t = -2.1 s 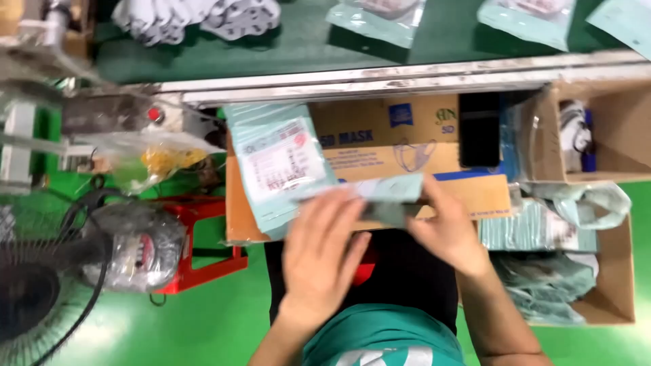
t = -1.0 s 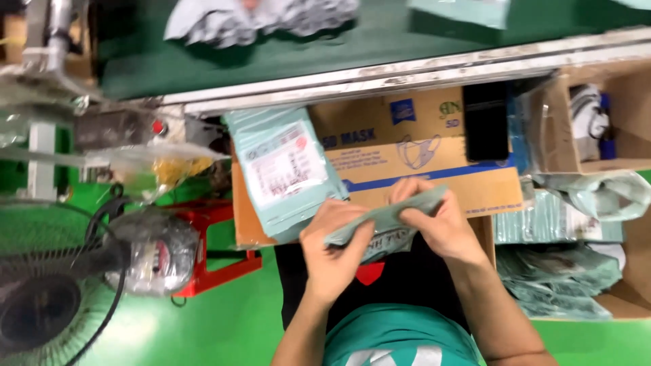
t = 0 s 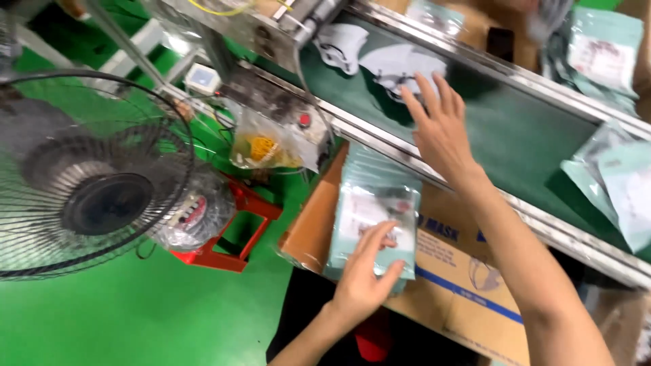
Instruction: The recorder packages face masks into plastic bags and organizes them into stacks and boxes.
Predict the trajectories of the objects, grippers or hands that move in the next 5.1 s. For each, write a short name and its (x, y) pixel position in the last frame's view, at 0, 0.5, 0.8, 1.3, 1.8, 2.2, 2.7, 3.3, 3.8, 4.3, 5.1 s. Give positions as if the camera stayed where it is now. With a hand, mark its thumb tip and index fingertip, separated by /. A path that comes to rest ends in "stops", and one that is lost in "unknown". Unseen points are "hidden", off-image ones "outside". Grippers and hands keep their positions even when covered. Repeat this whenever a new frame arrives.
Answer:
mint plastic mask pouch: (376, 226) (376, 226) (376, 226) (376, 226) (376, 226) (376, 226) (388, 221) (410, 216) (439, 243) (468, 315) (480, 308)
bunch of grey face masks: (402, 69) (421, 193) (513, 291) (508, 296) (502, 290) (484, 282) (419, 282) (439, 270) (449, 247) (505, 340) (509, 322)
left hand: (399, 263)/(390, 222) (400, 205)/(411, 168) (483, 306)/(488, 247) (483, 323)/(487, 256) (480, 310)/(486, 261) (372, 273)/(380, 262) (404, 259)/(407, 254) (431, 277)/(423, 256) outside/(460, 359) (458, 310)/(468, 297) (472, 306)/(475, 290)
right hand: (419, 131)/(403, 89) (433, 216)/(429, 182) (496, 306)/(544, 265) (477, 314)/(534, 273) (494, 296)/(504, 280) (505, 286)/(502, 272) (425, 276)/(427, 269) (453, 270)/(474, 256) (470, 284)/(468, 276) (534, 324)/(552, 310) (507, 305)/(519, 304)

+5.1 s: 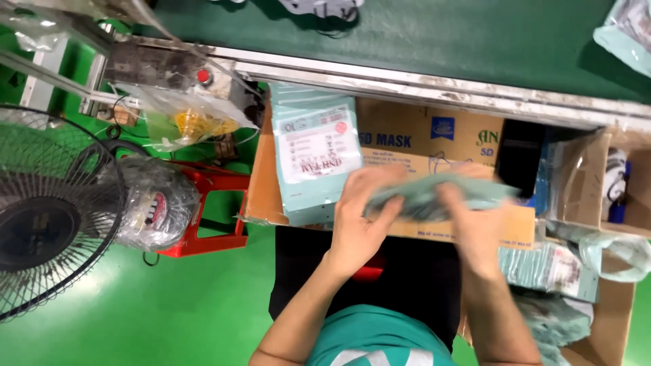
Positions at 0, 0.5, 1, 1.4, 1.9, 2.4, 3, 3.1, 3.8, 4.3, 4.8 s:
mint plastic mask pouch: (437, 197) (528, 53) (528, 53) (528, 53) (528, 53) (528, 53) (528, 53) (528, 53) (528, 53) (528, 53) hidden
mint plastic mask pouch: (318, 153) (318, 153) (318, 153) (318, 153) (318, 153) (318, 153) (315, 148) (317, 145) (336, 143) (372, 169) (387, 213)
bunch of grey face masks: (320, 7) (320, 7) (321, 95) (433, 177) (432, 189) (448, 174) (348, 192) (353, 191) (349, 178) (354, 169) (373, 239)
left hand: (398, 200)/(397, 184) (327, 185)/(304, 146) (317, 127)/(316, 91) (420, 202)/(411, 145) (433, 210)/(407, 145) (390, 208)/(393, 185) (324, 186)/(324, 180) (323, 186)/(325, 176) (347, 183)/(339, 167) (401, 257)/(403, 245) (346, 208)/(344, 197)
right hand: (444, 186)/(454, 181) (304, 12)/outside (360, 117)/(345, 88) (429, 201)/(454, 148) (422, 203)/(463, 149) (462, 182)/(465, 167) (364, 181)/(371, 161) (370, 180)/(374, 164) (380, 171)/(386, 149) (400, 189)/(400, 183) (436, 191)/(441, 179)

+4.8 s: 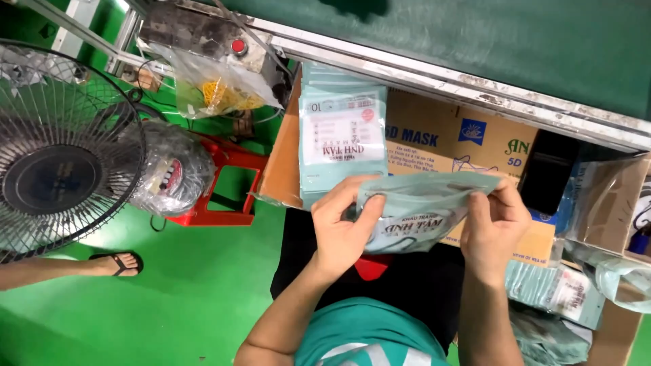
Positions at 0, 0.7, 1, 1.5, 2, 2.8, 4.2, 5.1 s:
mint plastic mask pouch: (419, 208) (411, 216) (462, 192) outside stops
mint plastic mask pouch: (343, 140) (343, 140) (343, 140) (343, 140) (343, 140) (343, 140) (373, 132) (397, 143)
bunch of grey face masks: (407, 232) (407, 231) (443, 194) hidden hidden hidden hidden hidden
bunch of grey face masks: hidden hidden outside outside (387, 114) (480, 199) (409, 181) (440, 165)
left hand: (380, 198)/(379, 186) (398, 213)/(397, 208) (398, 209)/(381, 162) (347, 183)/(329, 142) (396, 137)/(390, 94) (444, 213)/(449, 167) (395, 196)/(392, 190) (415, 205)/(418, 185)
right hand: (474, 193)/(481, 180) (429, 210)/(434, 211) (474, 188)/(474, 184) outside (442, 149)/(434, 103) (443, 217)/(512, 169) (414, 175)/(422, 164) (450, 190)/(442, 178)

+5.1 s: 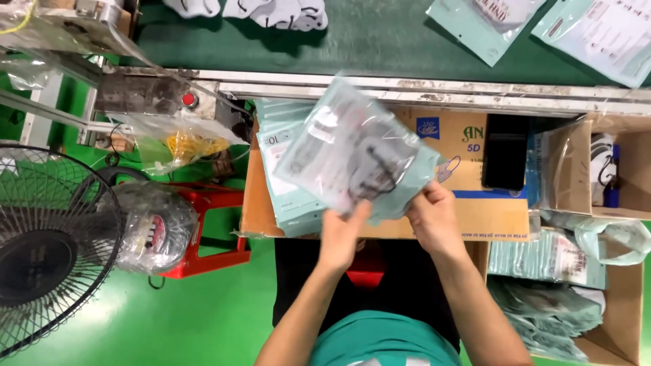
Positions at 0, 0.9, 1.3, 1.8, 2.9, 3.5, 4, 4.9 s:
mint plastic mask pouch: (356, 153) (406, 210) (414, 220) (454, 167) (584, 56) stops
mint plastic mask pouch: (285, 181) (285, 181) (285, 181) (285, 181) (285, 181) (285, 181) (285, 181) (310, 165)
bunch of grey face masks: (374, 168) (399, 221) (410, 232) (439, 171) hidden hidden hidden hidden
bunch of grey face masks: (280, 12) (280, 12) (280, 12) (280, 12) (435, 167) (445, 197) (433, 192) (356, 204)
left hand: (376, 207)/(377, 188) (367, 204)/(370, 194) (387, 208)/(385, 206) (379, 196)/(365, 161) (414, 184)/(403, 151) (436, 221)/(411, 158) (417, 205)/(412, 170) (322, 202)/(325, 194)
right hand: (409, 186)/(400, 176) (454, 188)/(453, 186) (440, 192)/(443, 196) (462, 160)/(470, 160) (437, 191)/(477, 123) (441, 208)/(487, 151) (438, 207)/(457, 170) (365, 195)/(366, 178)

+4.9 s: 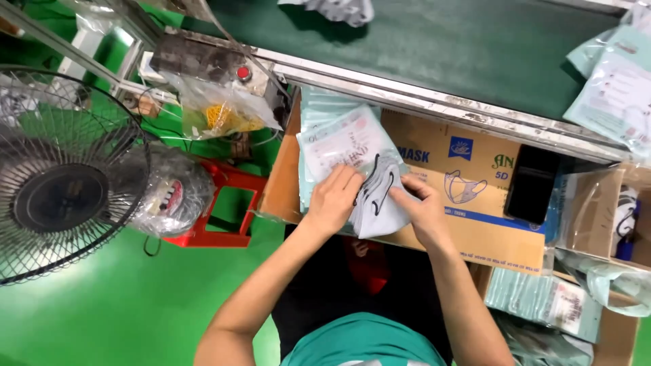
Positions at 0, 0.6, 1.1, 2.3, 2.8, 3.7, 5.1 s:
mint plastic mask pouch: (348, 150) (367, 158) (386, 163) (415, 237) (415, 227) (635, 87) (635, 87)
bunch of grey face masks: (381, 198) (388, 189) (387, 161) (437, 244) (432, 231) hidden hidden
bunch of grey face masks: hidden hidden (350, 10) (350, 10) (350, 10) outside (460, 219)
left hand: (355, 186)/(360, 178) (382, 201)/(376, 188) (423, 232)/(424, 216) (417, 204)/(419, 198) (430, 216)/(428, 211) (343, 166)/(325, 133) (454, 233)/(438, 172)
right hand: (394, 190)/(397, 175) (410, 193)/(420, 172) (423, 200)/(418, 193) (478, 212)/(478, 211) (448, 218)/(449, 217) (354, 17)/(344, 7) (439, 228)/(495, 184)

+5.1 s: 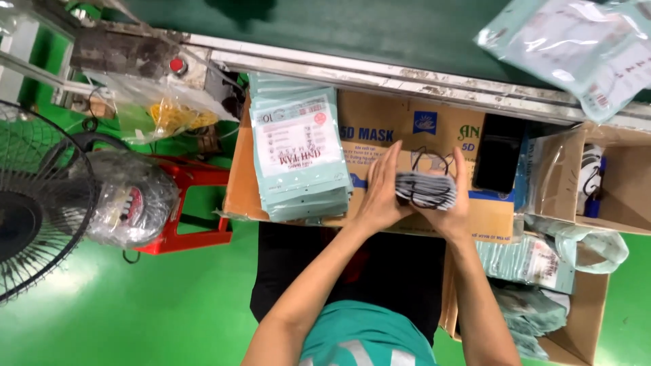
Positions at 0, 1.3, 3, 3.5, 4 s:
mint plastic mask pouch: (299, 145) (315, 150) (445, 206) (443, 213) (444, 225)
bunch of grey face masks: (425, 189) (359, 174) (441, 235) (432, 231) hidden
left hand: (421, 204)/(395, 144) (340, 185)/(337, 180) unknown
right hand: (406, 201)/(456, 148) (362, 177)/(372, 167) (456, 202)/(458, 179) (456, 193)/(453, 193) (423, 221)/(424, 206)

